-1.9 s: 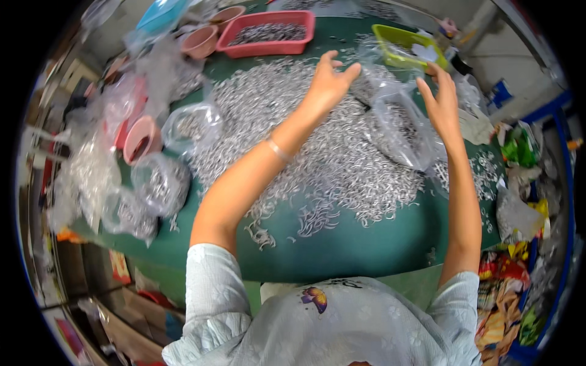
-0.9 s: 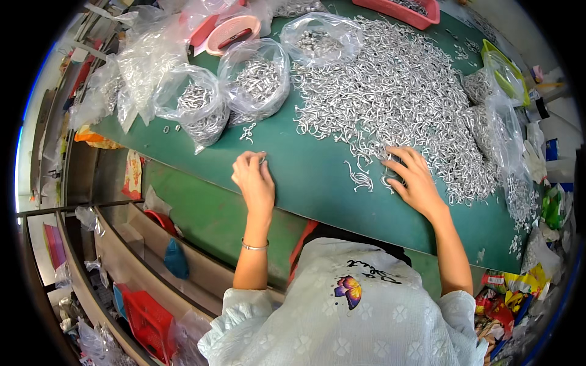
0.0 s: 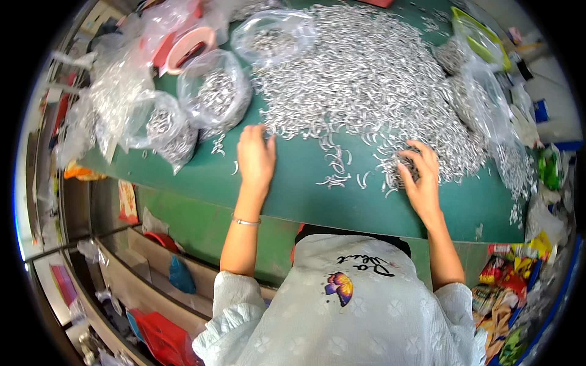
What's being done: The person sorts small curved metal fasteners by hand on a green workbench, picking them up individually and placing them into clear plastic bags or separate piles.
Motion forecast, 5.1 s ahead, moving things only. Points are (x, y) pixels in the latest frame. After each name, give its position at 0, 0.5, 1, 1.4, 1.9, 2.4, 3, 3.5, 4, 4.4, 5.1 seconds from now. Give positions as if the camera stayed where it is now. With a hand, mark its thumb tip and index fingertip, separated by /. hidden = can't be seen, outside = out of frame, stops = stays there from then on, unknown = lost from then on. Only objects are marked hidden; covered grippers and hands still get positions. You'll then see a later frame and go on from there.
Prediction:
left hand: (271, 138)/(264, 127) (398, 196)/(412, 172) (379, 185)/(388, 150) (386, 187)/(401, 164) (362, 175)/(376, 160) (333, 125)/(332, 107) (308, 134)/(317, 114) (308, 139)/(317, 126) (297, 148)/(310, 132) (398, 204)/(419, 183) (348, 134)/(353, 122)
right hand: (400, 167)/(401, 157) (420, 186)/(412, 180) (515, 227)/(520, 229) (468, 195)/(482, 176) (417, 168)/(444, 128) (417, 167)/(439, 135) (415, 170)/(431, 152) (412, 174)/(424, 157) (438, 144)/(435, 140) (466, 155)/(463, 147) (456, 158)/(450, 145)

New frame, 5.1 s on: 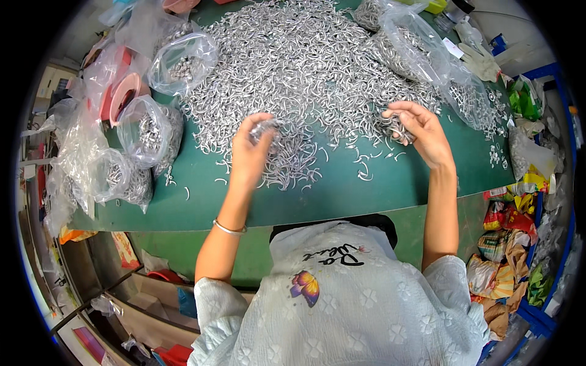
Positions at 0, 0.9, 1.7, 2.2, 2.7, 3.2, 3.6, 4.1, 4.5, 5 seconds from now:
left hand: (273, 131)/(274, 118) (289, 171)/(291, 152) (265, 170)/(260, 148) (261, 175)/(262, 156) (224, 154)/(218, 139) (334, 188)/(334, 158) (320, 194)/(325, 163) (326, 181)/(331, 154) (290, 173)/(299, 151) (346, 183)/(353, 156)
right hand: (397, 116)/(388, 105) (360, 142)/(359, 125) (326, 171)/(319, 156) (311, 171)/(302, 151) (390, 139)/(383, 128) (365, 156)/(363, 137) (380, 142)/(391, 123) (344, 154)/(353, 123) (338, 148)/(336, 135) (414, 119)/(411, 104)

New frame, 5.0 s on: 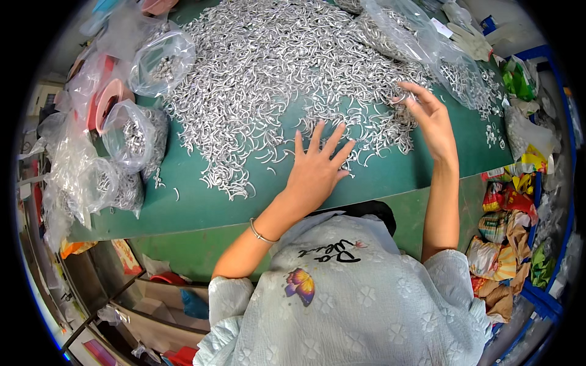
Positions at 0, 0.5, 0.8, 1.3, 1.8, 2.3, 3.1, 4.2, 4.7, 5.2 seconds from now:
left hand: (338, 171)/(344, 142) (305, 183)/(315, 163) (304, 184)/(314, 165) (349, 163)/(355, 133) (302, 163)/(301, 142) (304, 172)/(307, 144) (281, 189)/(268, 161) (286, 199)/(283, 172) (303, 204)/(302, 193) (295, 209)/(296, 198)
right hand: (406, 100)/(402, 85) (360, 146)/(367, 130) (378, 110)/(380, 100) (379, 137)/(383, 107) (405, 122)/(405, 115) (362, 140)/(362, 122) (324, 176)/(320, 146) (311, 181)/(311, 172) (305, 168)/(300, 158) (297, 186)/(297, 181)

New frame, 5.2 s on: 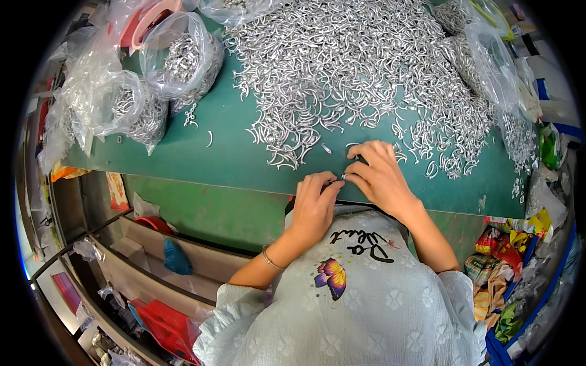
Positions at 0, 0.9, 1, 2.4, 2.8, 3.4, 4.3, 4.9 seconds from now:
curved metal fastener: (210, 138) (210, 138) (210, 138) (210, 138) (210, 138) (210, 138) (213, 135) (195, 123)
small bunch of metal fasteners: (340, 180) (344, 174) (344, 174) (342, 185) (323, 180) (240, 150) (234, 151) (234, 151)
left hand: (337, 194)/(343, 184) (338, 190)/(335, 167) (339, 188)/(335, 166) (337, 188)/(345, 176) (316, 183)/(322, 174) (239, 152)/(235, 140) (215, 145)/(209, 141) (283, 160)/(277, 153)
right hand: (350, 172)/(352, 166) (359, 167)/(357, 155) (366, 173)/(366, 160) (371, 162)/(375, 152) (381, 149)/(382, 142) (338, 153)/(334, 145) (301, 171)/(297, 163) (313, 141)/(304, 121)

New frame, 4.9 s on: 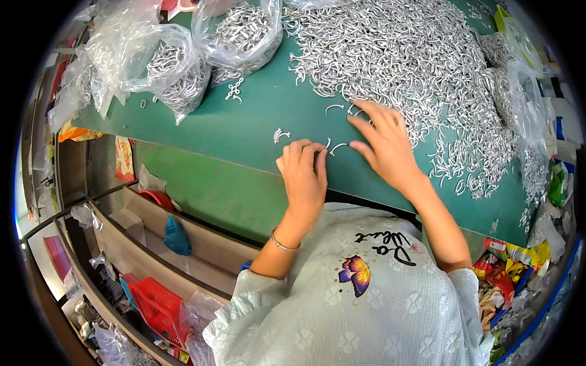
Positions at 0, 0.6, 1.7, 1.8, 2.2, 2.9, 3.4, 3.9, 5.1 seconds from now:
curved metal fastener: (328, 143) (322, 139) (325, 135) (323, 138) (320, 138) (314, 138) stops
curved metal fastener: (338, 146) (338, 146) (328, 156) (324, 153) (319, 153) (311, 153) stops
curved metal fastener: hidden hidden (358, 166) (358, 166) (358, 166) (379, 176) (376, 175) (374, 173) (365, 159)
left hand: (325, 153)/(321, 145) (329, 154)/(323, 131) (333, 151)/(326, 137) (329, 154)/(323, 139) (323, 149)/(320, 135) (371, 182)/(376, 169) (362, 181)/(369, 170) (361, 176)/(366, 168) (402, 168)/(412, 146)
right hand: (358, 140)/(354, 119) (376, 149)/(372, 131) (359, 122)/(354, 114) (362, 129)/(358, 122) (367, 160)/(361, 150) (434, 158)/(437, 146) (402, 153)/(405, 135) (381, 156)/(384, 146) (458, 161)/(465, 133)

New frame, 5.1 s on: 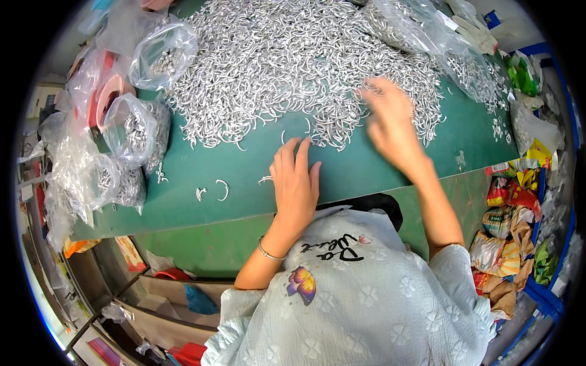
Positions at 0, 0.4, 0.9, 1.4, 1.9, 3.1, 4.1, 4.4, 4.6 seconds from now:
left hand: (314, 164)/(308, 140) (310, 169)/(305, 147) (317, 148)/(315, 129) (366, 175)/(373, 153) (364, 185)/(370, 174) (363, 161)/(366, 151) (356, 170)/(360, 156) (361, 168)/(365, 160) (357, 169)/(361, 162)
right hand: (373, 122)/(360, 92) (373, 126)/(373, 114) (345, 134)/(349, 127) (412, 144)/(424, 126) (338, 126)/(354, 95) (396, 153)/(400, 146) (451, 134)/(458, 129) (381, 122)/(393, 94) (375, 155)/(380, 126)

